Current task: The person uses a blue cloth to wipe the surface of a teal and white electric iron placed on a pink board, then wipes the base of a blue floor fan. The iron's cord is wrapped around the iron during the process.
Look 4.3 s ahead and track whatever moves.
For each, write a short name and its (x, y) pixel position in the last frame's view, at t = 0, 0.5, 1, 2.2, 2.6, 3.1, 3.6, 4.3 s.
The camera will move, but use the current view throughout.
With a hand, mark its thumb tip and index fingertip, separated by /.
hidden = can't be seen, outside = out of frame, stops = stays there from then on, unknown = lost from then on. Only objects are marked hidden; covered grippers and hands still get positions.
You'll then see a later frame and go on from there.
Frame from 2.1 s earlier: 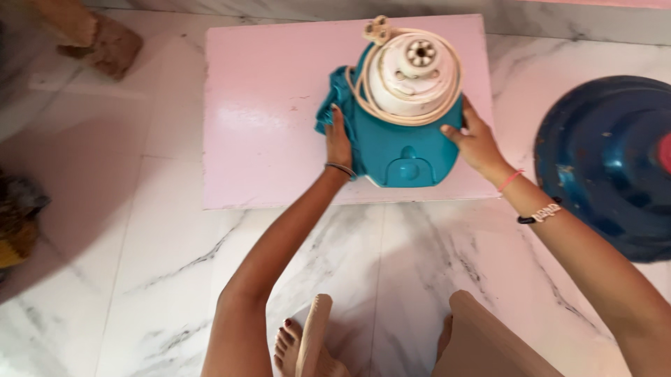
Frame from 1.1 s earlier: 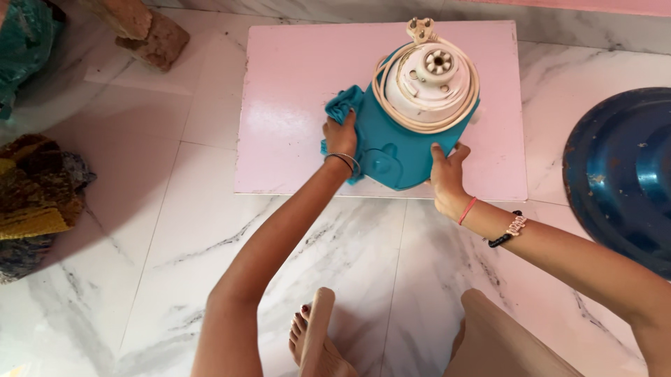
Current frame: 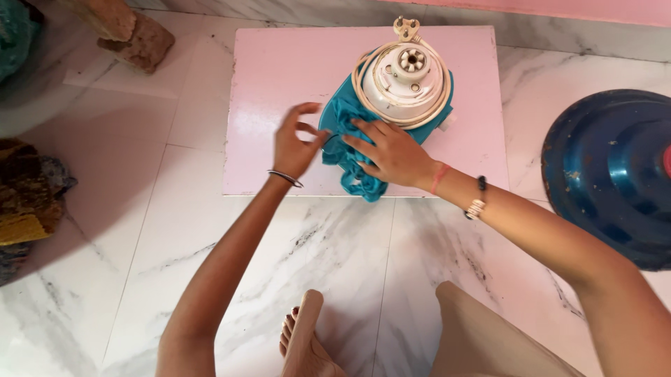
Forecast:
teal and white appliance with wrapped cord: (390, 108) (394, 105) (369, 102) (359, 87) (353, 86) (354, 79) (357, 83) (358, 89)
blue cloth: (351, 155) (351, 137) (360, 141) (399, 136) (430, 92) (426, 47) (422, 127) (336, 122)
left hand: (326, 137)/(314, 111) (330, 140)/(332, 139) (294, 108)/(297, 106) (323, 141)/(322, 95) (349, 149)/(324, 104) (346, 138)/(332, 103) (344, 142)/(334, 104) (298, 132)/(278, 108)
right hand: (361, 164)/(344, 136) (350, 148)/(335, 133) (358, 165)/(341, 158) (403, 167)/(385, 162) (440, 72)/(440, 67) (435, 36)/(426, 30) (429, 108)/(422, 107) (350, 129)/(344, 100)

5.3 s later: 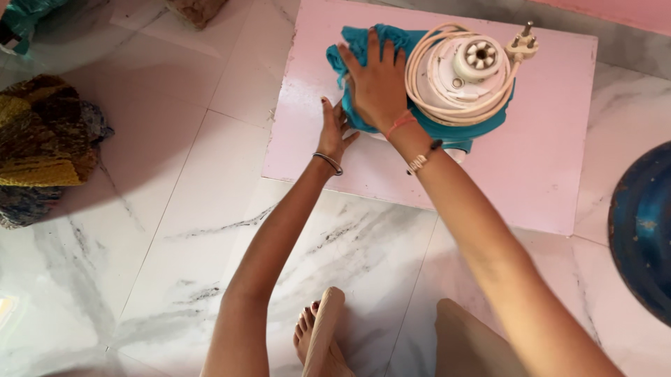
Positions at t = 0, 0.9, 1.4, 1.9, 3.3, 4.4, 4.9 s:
blue cloth: (367, 54) (350, 72) (418, 142) (507, 144) (502, 134) (420, 158) (380, 126)
left hand: (323, 99)/(345, 98) (321, 101)/(337, 97) (371, 119)/(351, 100) (452, 121)/(461, 110) (423, 141)/(457, 123) (365, 132)/(366, 97) (345, 120)/(339, 91)
right hand: (355, 77)/(339, 41) (345, 104)/(331, 83) (429, 176)/(405, 169) (523, 164)/(497, 157) (501, 141)/(526, 113) (423, 172)/(403, 160) (385, 144)/(365, 124)

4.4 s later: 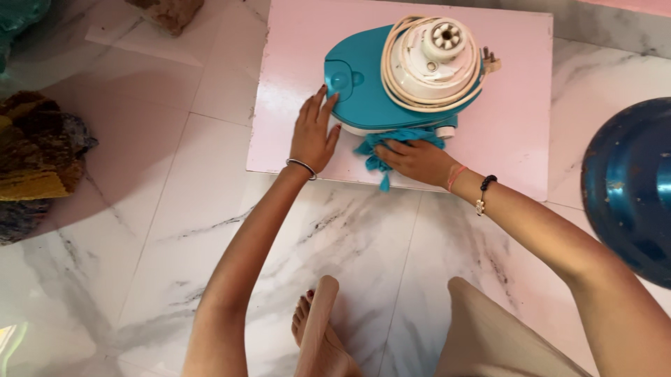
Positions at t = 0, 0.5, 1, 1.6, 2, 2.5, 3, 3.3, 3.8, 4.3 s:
blue cloth: (390, 147) (346, 116) (331, 104) (321, 55) (331, 91) (401, 130) (434, 126) (440, 130) (438, 142) (440, 141)
left hand: (336, 126)/(333, 92) (315, 115)/(307, 87) (305, 112)/(305, 100) (309, 108)/(312, 100) (296, 106)/(293, 98) (371, 153)/(363, 116) (400, 169)/(410, 129) (413, 167)/(425, 126) (401, 154)/(418, 129) (404, 154)/(423, 130)
right hand: (394, 160)/(374, 149) (353, 134)/(332, 116) (348, 124)/(330, 96) (319, 75)/(304, 53) (330, 123)/(306, 89) (399, 153)/(377, 148) (441, 151)/(420, 148) (435, 154)/(432, 135) (444, 148)/(448, 125) (441, 146)/(449, 118)

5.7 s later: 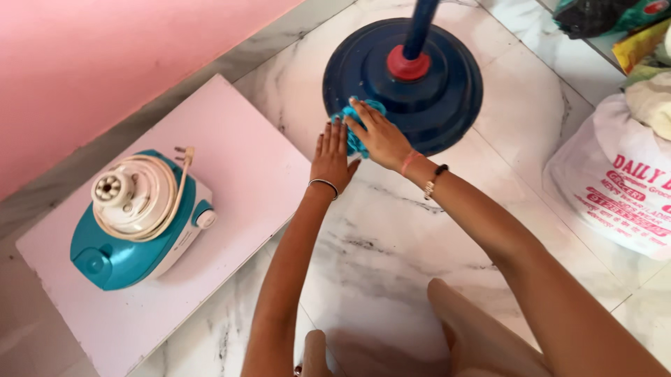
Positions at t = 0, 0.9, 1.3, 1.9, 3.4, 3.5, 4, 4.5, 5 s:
blue cloth: (360, 124) (394, 118) (446, 103) (454, 89) (442, 111) (435, 119) (457, 88) (446, 111) (461, 73)
left hand: (360, 162)/(343, 122) (377, 164)/(376, 126) (392, 153)/(400, 118) (392, 150)/(387, 110) (415, 152)/(409, 114) (412, 156)/(404, 120) (407, 147)/(387, 117) (422, 159)/(403, 125) (423, 159)/(402, 130)
right hand: (366, 133)/(347, 115) (403, 131)/(386, 122) (444, 127)/(447, 94) (463, 109)/(454, 97) (447, 132)/(423, 118) (441, 135)/(417, 130) (479, 100)/(457, 87) (432, 128)/(440, 88) (474, 72)/(489, 53)

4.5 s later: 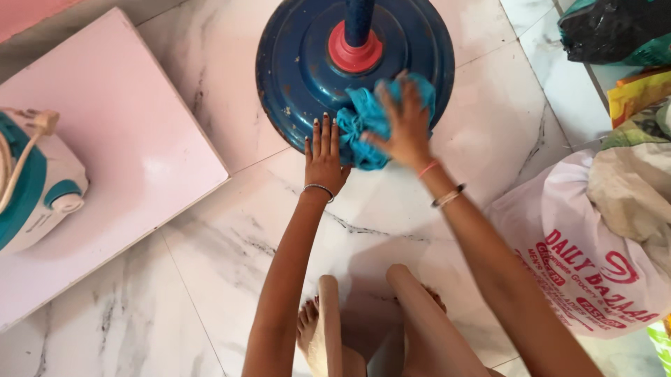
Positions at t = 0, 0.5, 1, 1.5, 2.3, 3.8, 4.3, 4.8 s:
blue cloth: (380, 120) (419, 66) (379, 113) (395, 111) (329, 129) (282, 93) (330, 131) (278, 85)
left hand: (350, 165)/(332, 121) (350, 165)/(331, 126) (350, 166)/(331, 126) (349, 162)/(330, 124) (314, 159)/(290, 137) (311, 166)/(288, 146) stops
right hand: (360, 138)/(377, 89) (436, 69)/(460, 46) (373, 139)/(370, 114) (383, 138)/(382, 111) (323, 169)/(309, 150) (279, 117)/(271, 109) (331, 159)/(321, 152) (277, 109)/(267, 105)

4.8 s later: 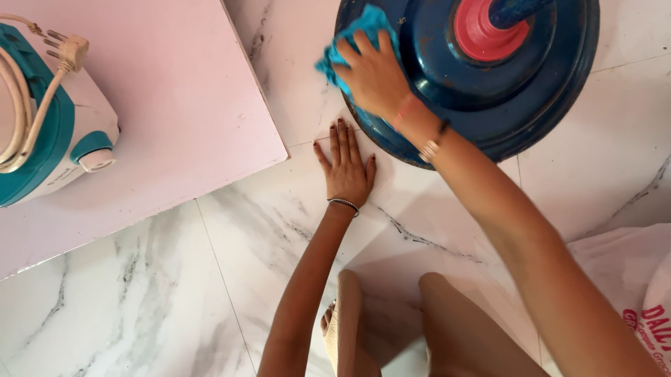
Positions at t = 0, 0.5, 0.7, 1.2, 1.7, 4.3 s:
blue cloth: (356, 44) (380, 95) (345, 33) (388, 102) (342, 23) (345, 35)
left hand: (372, 155)/(346, 125) (372, 154)/(347, 122) (370, 155)/(347, 124) (376, 146)/(347, 111) (380, 141)/(350, 107) (380, 145)/(347, 112)
right hand: (348, 77)/(336, 68) (372, 128)/(359, 116) (344, 58)/(329, 48) (375, 134)/(376, 125) (358, 34)/(355, 25) (357, 31)/(358, 27)

